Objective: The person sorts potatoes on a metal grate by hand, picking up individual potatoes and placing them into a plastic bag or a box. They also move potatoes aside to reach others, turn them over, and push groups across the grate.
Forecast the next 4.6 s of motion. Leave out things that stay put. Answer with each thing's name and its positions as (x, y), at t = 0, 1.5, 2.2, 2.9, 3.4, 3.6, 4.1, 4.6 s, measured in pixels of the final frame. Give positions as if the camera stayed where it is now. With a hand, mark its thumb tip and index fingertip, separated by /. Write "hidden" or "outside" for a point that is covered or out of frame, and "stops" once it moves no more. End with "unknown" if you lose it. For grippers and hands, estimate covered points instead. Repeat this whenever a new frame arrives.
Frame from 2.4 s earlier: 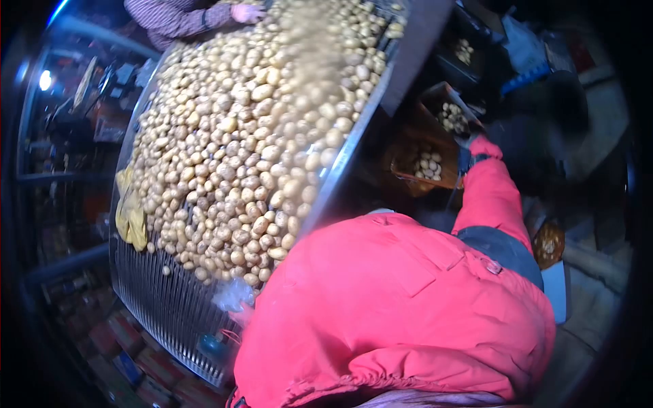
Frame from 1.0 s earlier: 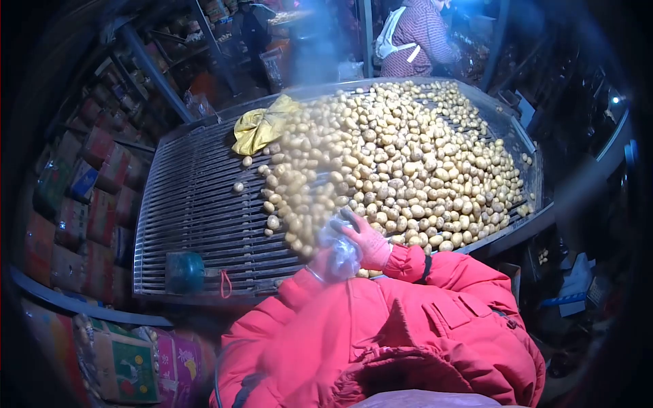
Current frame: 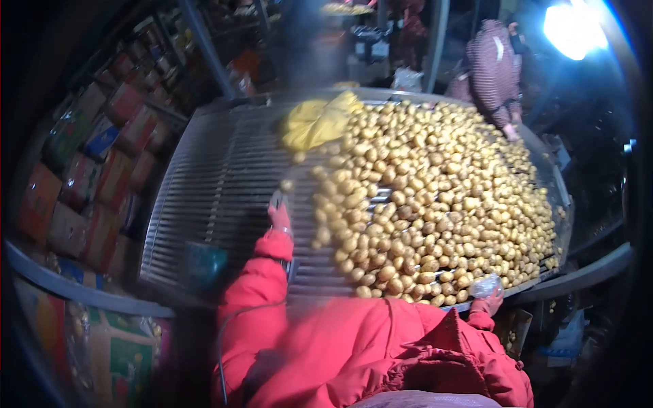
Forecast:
left hand: (284, 197)/(280, 190) (360, 153)/(355, 151) (387, 170)/(389, 164) (377, 141)/(370, 139) (404, 148)/(408, 145) (406, 150)/(407, 150) (404, 159)/(405, 158) (411, 175)/(409, 165)
right hand: (480, 295)/(499, 278) (483, 298)/(500, 287) (483, 299)/(499, 288) (487, 295)/(500, 290) (487, 293)/(499, 287) (490, 292)/(499, 290) stops

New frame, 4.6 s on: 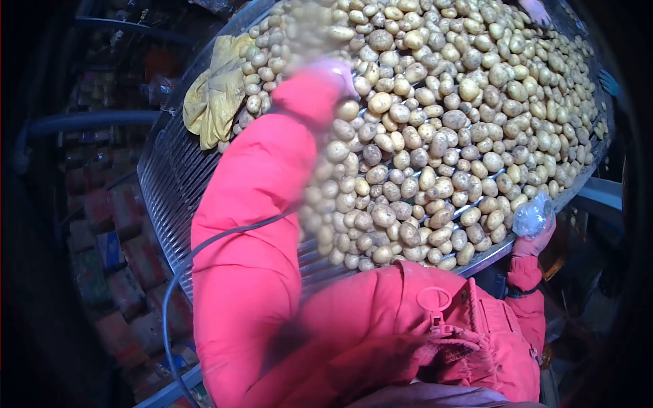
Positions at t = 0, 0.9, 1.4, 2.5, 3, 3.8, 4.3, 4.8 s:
clear plastic bag: (533, 215) (522, 203) (542, 309) (570, 276) (474, 298) hidden hidden hidden
yellow potato: hidden (451, 320) (524, 301) hidden hidden hidden hidden hidden
left hand: (356, 88)/(347, 73) (473, 288)/(482, 286) (531, 299)/(536, 288) (569, 295)/(574, 270) (464, 289)/(460, 275) (356, 291)/(338, 284) (361, 288)/(350, 282) (360, 290)/(351, 285)
right hand: (533, 219)/(550, 208) (516, 213)/(539, 197) (538, 307)/(550, 297) (557, 283)/(566, 266) (495, 320)/(496, 287) (530, 162)/(544, 139) (557, 101)/(577, 95) (552, 62)/(566, 54)

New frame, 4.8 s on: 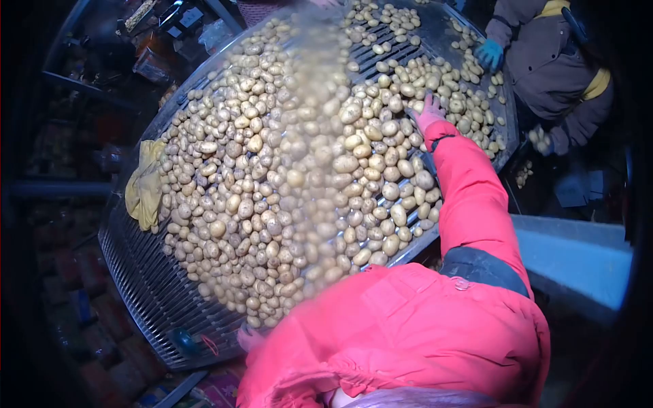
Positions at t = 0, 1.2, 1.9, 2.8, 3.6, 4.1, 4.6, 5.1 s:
handful of potatoes: hidden hidden hidden (338, 121) (325, 166) (399, 301) (459, 291) hidden
right hand: (407, 110)/(429, 92) (340, 81)/(333, 69) (339, 102)/(337, 89) (339, 131)/(343, 111) (335, 181)/(326, 164) (386, 293)/(381, 274) (471, 287)/(464, 281) (455, 271)/(453, 265)

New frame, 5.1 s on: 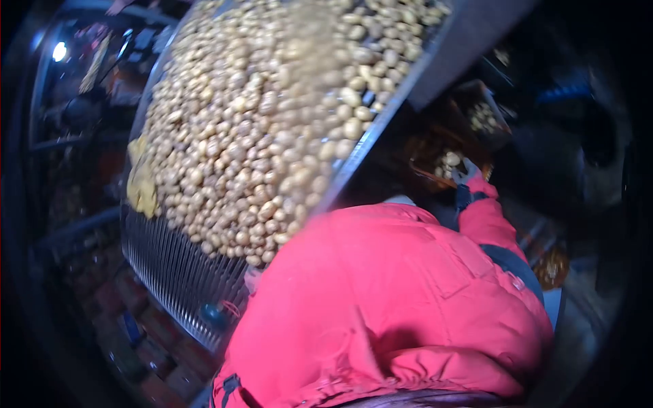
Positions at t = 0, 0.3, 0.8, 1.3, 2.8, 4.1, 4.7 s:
handful of potatoes: hidden hidden (339, 108) (310, 93) (195, 188) (219, 159) (421, 144)
right hand: (456, 157)/(453, 152) (381, 129)/(377, 120) (332, 106)/(334, 97) (306, 76)/(305, 82) (200, 194)/(189, 178) (213, 135)/(208, 155) (446, 131)/(421, 129)

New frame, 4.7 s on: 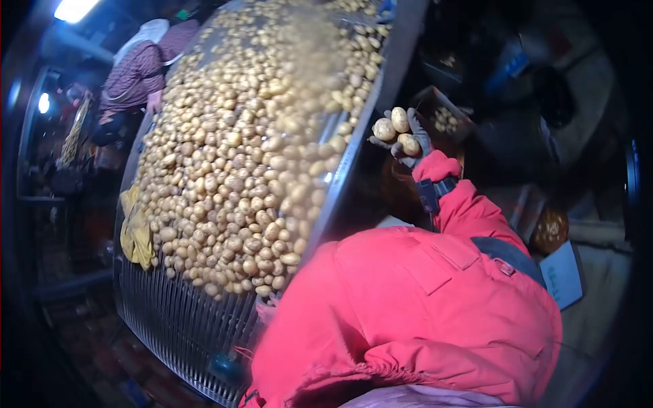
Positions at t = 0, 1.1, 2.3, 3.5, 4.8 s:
handful of potatoes: hidden hidden (317, 157) (456, 55) hidden
right hand: (411, 112)/(392, 119) (363, 144)/(360, 133) (315, 163)/(313, 152) (463, 62)/(457, 62) (306, 102)/(304, 90)

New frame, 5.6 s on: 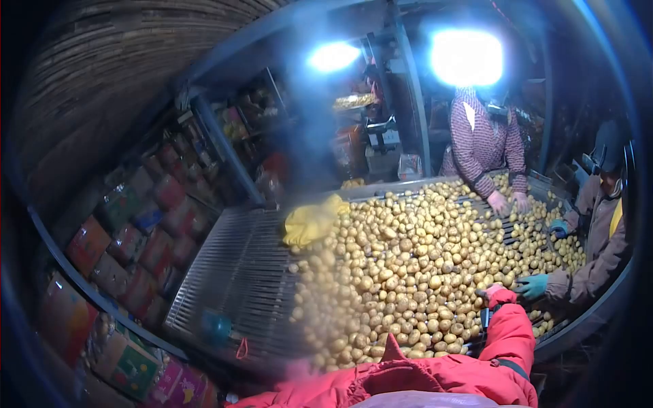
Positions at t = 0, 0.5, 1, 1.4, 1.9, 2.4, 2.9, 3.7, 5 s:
handful of potatoes: hidden hidden hidden (482, 352) (477, 397) hidden hidden hidden hidden
left hand: (320, 368)/(311, 360) (318, 367)/(310, 358) (317, 365)/(310, 358) (320, 368)/(311, 357) (325, 368)/(317, 356) (320, 365)/(314, 353) (312, 357)/(303, 349) stops
right hand: (478, 291)/(489, 287) (458, 317)/(466, 316) (454, 339)/(470, 324) (490, 347)/(478, 349) (493, 391)/(477, 389) unknown

